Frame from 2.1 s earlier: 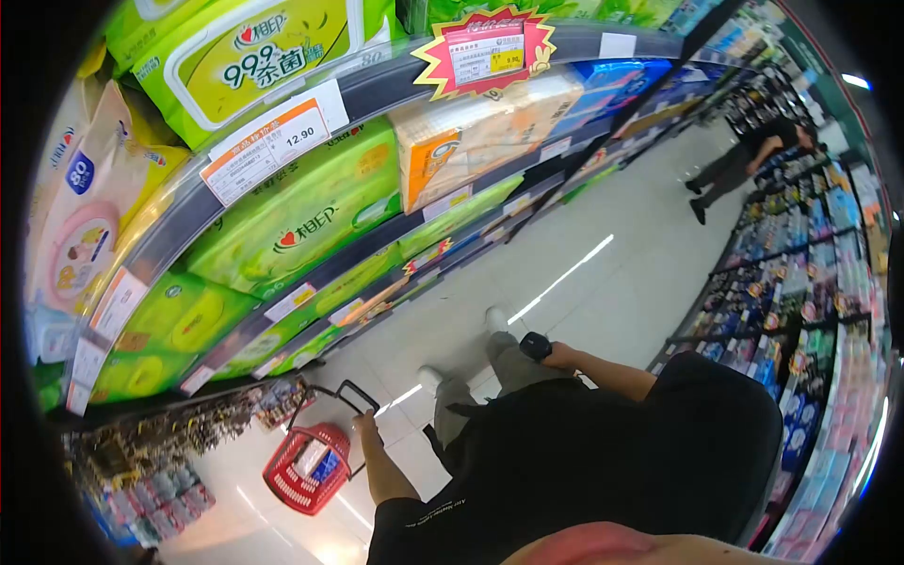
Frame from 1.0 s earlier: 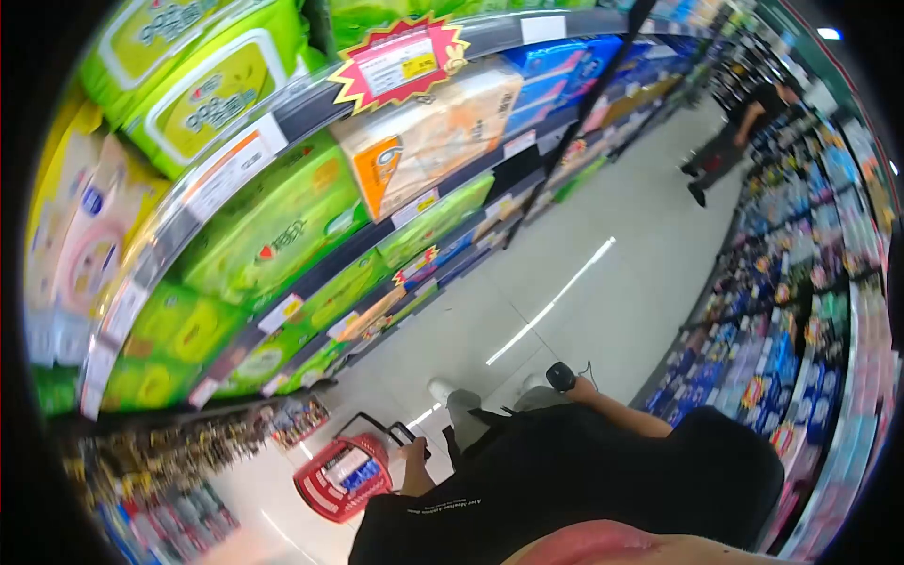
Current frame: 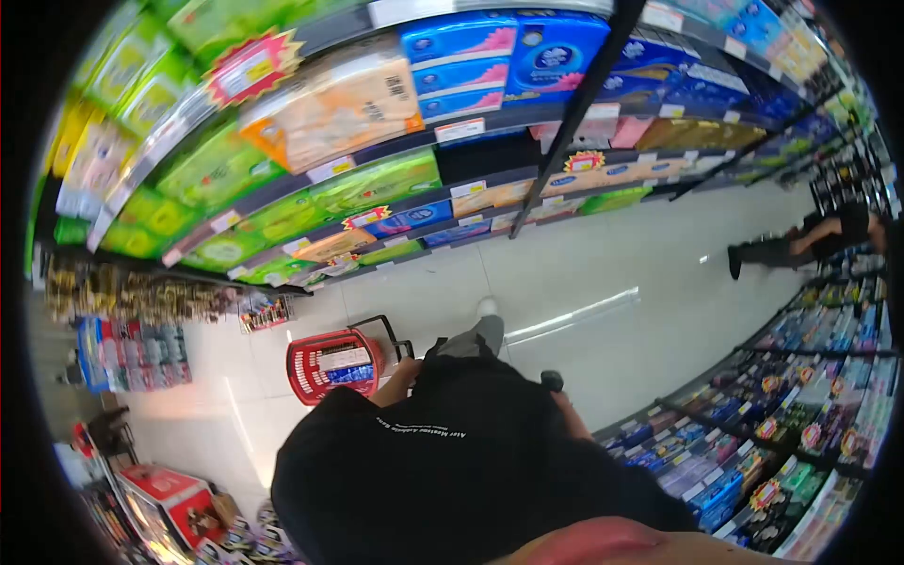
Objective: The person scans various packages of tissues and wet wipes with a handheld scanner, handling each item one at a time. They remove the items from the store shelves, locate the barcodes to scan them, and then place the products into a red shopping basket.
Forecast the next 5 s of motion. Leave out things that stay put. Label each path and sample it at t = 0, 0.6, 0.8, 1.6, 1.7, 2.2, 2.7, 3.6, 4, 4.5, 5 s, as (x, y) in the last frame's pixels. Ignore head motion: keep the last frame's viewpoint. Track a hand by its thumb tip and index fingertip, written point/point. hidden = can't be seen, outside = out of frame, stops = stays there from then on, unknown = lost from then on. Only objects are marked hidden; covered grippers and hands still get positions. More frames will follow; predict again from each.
red shopping basket: (335, 367) (372, 331) (396, 329) (459, 313) stops
black handheld barcode scanner: (552, 381) (609, 294) (626, 267) (652, 253) (656, 253) (673, 237) (675, 212) (669, 195) (703, 139) (693, 160) (701, 181)
blue and gold tissue pack: (650, 54) (650, 54) (650, 54) (650, 54) (650, 54) (650, 54) (653, 56) (702, 181) (656, 187) (639, 196) (606, 203)
left hand: (421, 369)/(418, 371) (452, 299)/(451, 301) (485, 304)/(480, 309) (613, 175)/(611, 171) (647, 125)/(649, 121) (687, 70)/(696, 61) (677, 68)/(682, 37) (713, 145)/(700, 118) (664, 179)/(644, 172) (657, 186)/(641, 179) (610, 201)/(609, 187)
right hand: (543, 390)/(546, 395) (599, 304)/(604, 308) (620, 277)/(626, 277) (653, 265)/(651, 268) (656, 262)/(654, 266) (667, 243)/(668, 247) (675, 220)/(674, 225) (677, 205)/(670, 200) (712, 159)/(699, 150) (703, 185)/(691, 173) (714, 195)/(701, 183)

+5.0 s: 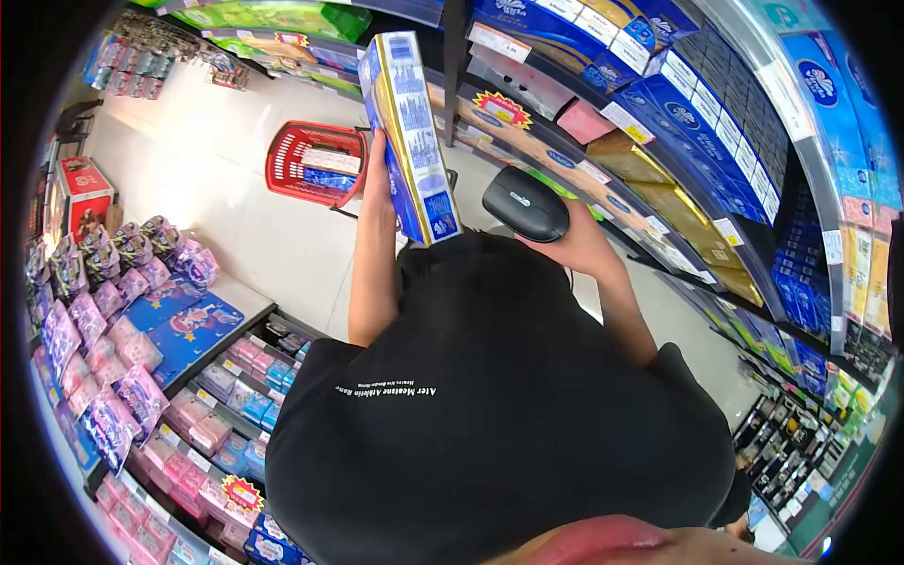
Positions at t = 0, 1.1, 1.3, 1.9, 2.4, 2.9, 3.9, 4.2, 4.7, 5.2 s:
black handheld barcode scanner: (525, 205) (455, 150) (465, 144) (453, 162) (513, 170) (556, 193) (689, 99) (670, 147) (722, 197) (706, 223)
blue and gold tissue pack: (407, 138) (383, 186) (386, 182) (382, 194) (382, 171) (430, 177) (586, 7) outside (587, 1) (587, 4)
left hand: (373, 128)/(411, 120) (357, 162)/(385, 166) (356, 158)/(385, 160) (351, 175)/(374, 170) (367, 147)/(379, 149) (426, 196)/(444, 151) (613, 85)/(570, 10) (612, 62)/outside (648, 77)/(641, 61) (713, 150)/(740, 129)
right hand: (525, 238)/(528, 209) (448, 192)/(458, 151) (458, 187)/(468, 152) (452, 192)/(466, 153) (489, 198)/(504, 180) (518, 235)/(536, 191) (650, 98)/(661, 91) (641, 158)/(652, 141) (698, 198)/(711, 179) (699, 241)/(709, 214)

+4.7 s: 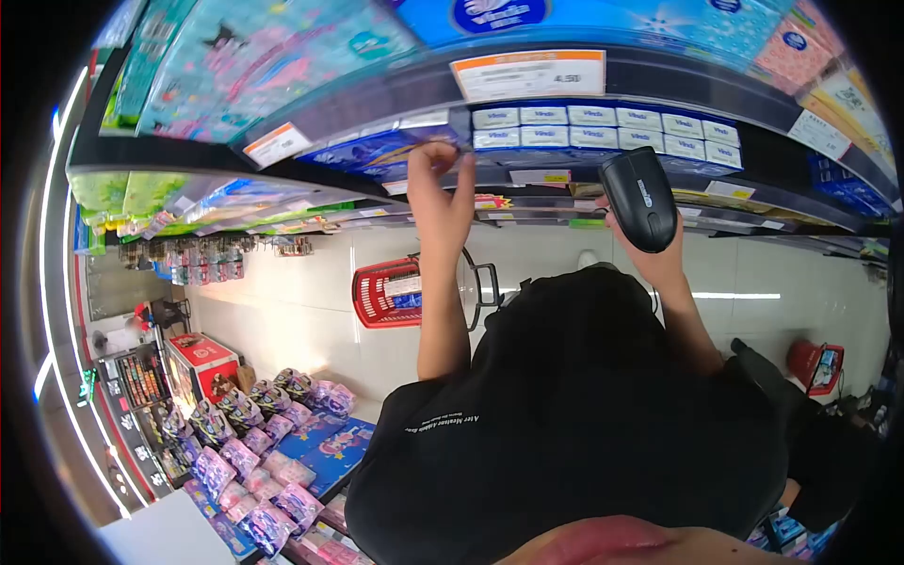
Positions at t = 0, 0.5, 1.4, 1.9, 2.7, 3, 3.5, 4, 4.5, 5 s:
black handheld barcode scanner: (638, 199) (657, 227) (608, 229) (508, 308) (474, 363) (476, 364) (518, 332) (598, 323) (776, 245) (824, 178)
long blue tissue pack: (605, 137) (610, 140) (516, 265) (484, 291) (455, 358) (457, 362) (476, 354) (503, 346) (638, 183) (733, 147)
left hand: (471, 162)/(453, 156) (593, 158)/(592, 113) (481, 303)/(483, 276) (452, 311)/(446, 294) (447, 378)/(433, 335) (452, 382)/(435, 340) (474, 383)/(453, 336) (502, 366)/(516, 332) (595, 281)/(605, 284) (610, 212)/(614, 195)
right hand: (609, 223)/(609, 193) (659, 254)/(657, 214) (590, 255)/(581, 230) (491, 326)/(490, 317) (482, 390)/(485, 372) (485, 394)/(489, 376) (506, 359)/(516, 342) (577, 353)/(586, 335) (753, 264)/(760, 228) (810, 160)/(797, 147)

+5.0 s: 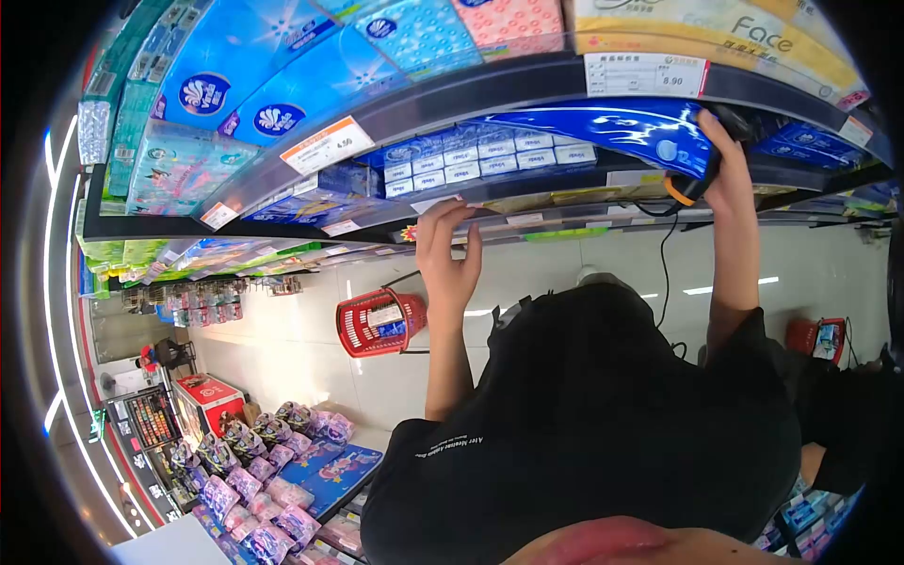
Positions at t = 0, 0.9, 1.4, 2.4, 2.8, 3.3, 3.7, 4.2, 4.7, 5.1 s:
black handheld barcode scanner: (729, 130) (721, 206) (723, 229) (599, 278) (464, 363) (451, 386) (449, 413) (477, 387) (570, 375) (770, 325)
long blue tissue pack: (614, 130) (669, 157) (656, 151) stops
long blue tissue pack: (459, 141) (459, 141) (498, 128) (362, 290) (381, 344) (408, 376) (420, 410) (424, 417) (462, 393) (684, 222)
left hand: (473, 228)/(468, 212) (506, 189)/(487, 151) (489, 148)/(478, 117) (395, 317)/(388, 290) (357, 350)/(360, 326) (376, 366)/(398, 352) (401, 399)/(423, 382) (428, 419)/(435, 386) (488, 406)/(493, 377) (556, 360)/(559, 355)
right hand: (700, 113)/(688, 106) (707, 205)/(699, 200) (684, 232)/(705, 213) (579, 312)/(583, 283) (452, 405)/(457, 371) (458, 418)/(451, 383) (459, 442)/(459, 424) (465, 407)/(466, 391) (541, 410)/(557, 379) (743, 319)/(762, 293)

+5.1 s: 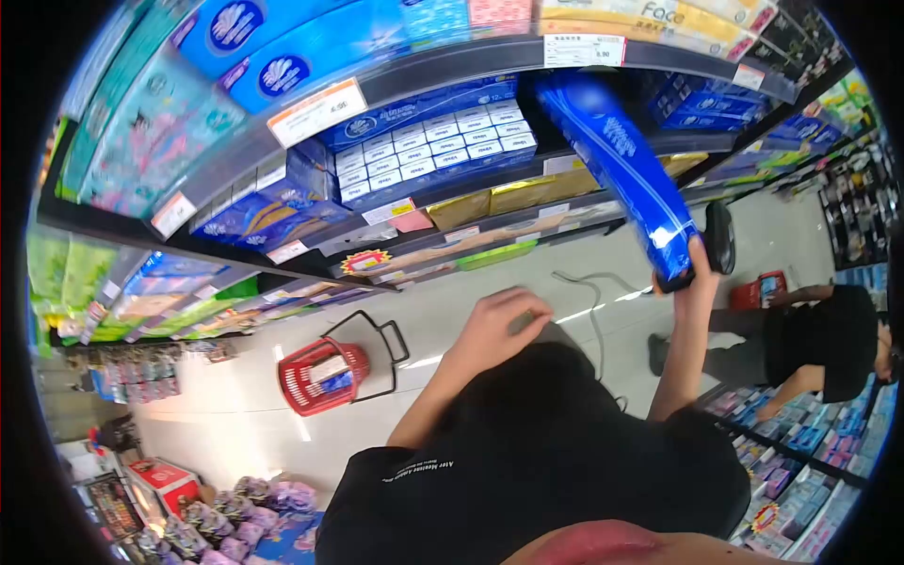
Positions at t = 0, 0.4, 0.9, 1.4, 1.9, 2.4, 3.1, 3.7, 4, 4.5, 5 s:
black handheld barcode scanner: (718, 239) (689, 144) (668, 129) (684, 132) (711, 168) (444, 346) (422, 444) (452, 360) (515, 321) (663, 241) (667, 113)
long blue tissue pack: (624, 167) (640, 126) (633, 135) (622, 121) (622, 121) (622, 121) (622, 121) (622, 121) (622, 121) (622, 121) hidden
long blue tissue pack: (438, 162) (438, 162) (442, 165) (478, 187) (333, 284) (371, 352) (380, 390) (389, 365) (433, 295) (593, 178) (626, 116)
long blue tissue pack: (428, 134) (428, 134) (428, 134) (428, 134) (428, 134) (428, 134) (428, 134) (428, 134) (428, 134) (428, 134) (437, 150)
left hand: (541, 319)/(544, 310) (472, 163)/(466, 143) (473, 163)/(461, 134) (484, 180)/(470, 146) (293, 317)/(306, 275) (318, 351)/(343, 331) (339, 377)/(363, 369) (363, 362)/(378, 345) (469, 345)/(453, 305) (535, 263)/(547, 245) (462, 150)/(445, 117)
right hand: (693, 239)/(701, 220) (672, 140)/(672, 141) (651, 144)/(657, 147) (663, 138)/(669, 147) (678, 160)/(684, 158) (453, 382)/(457, 344) (442, 460)/(434, 442) (452, 399)/(452, 367) (501, 378)/(497, 334) (637, 265)/(648, 242) (650, 120)/(663, 132)

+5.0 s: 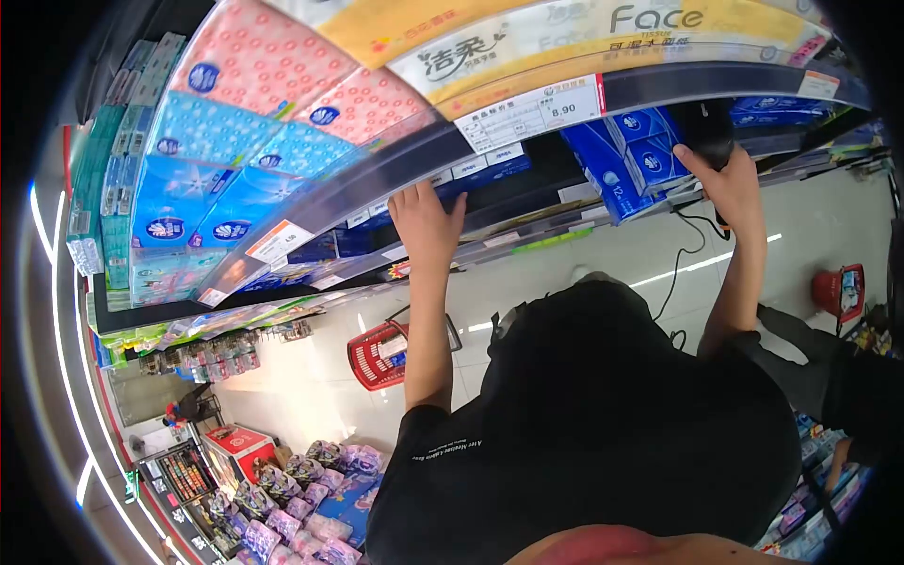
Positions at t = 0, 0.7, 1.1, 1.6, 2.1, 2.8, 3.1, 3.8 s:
black handheld barcode scanner: (706, 133) (761, 213) (464, 359) (439, 423) (433, 471) (443, 421) (472, 379) (545, 306)
long blue tissue pack: (644, 148) (586, 149) stops
long blue tissue pack: (441, 188) (472, 310) (376, 357) (413, 380) (413, 407) (410, 385) (390, 371) (447, 330)
left hand: (459, 194)/(431, 166) (446, 293)/(446, 287) (337, 381)/(351, 341) (381, 400)/(399, 381) (383, 430)/(399, 413) (392, 407)/(389, 386) (398, 406)/(386, 378) (443, 361)/(442, 337)
right hand: (682, 146)/(702, 158) (712, 220)/(722, 194) (468, 408)/(468, 353) (446, 452)/(446, 432) (449, 491)/(446, 477) (448, 446)/(448, 430) (468, 405)/(478, 395) (517, 344)/(528, 281)

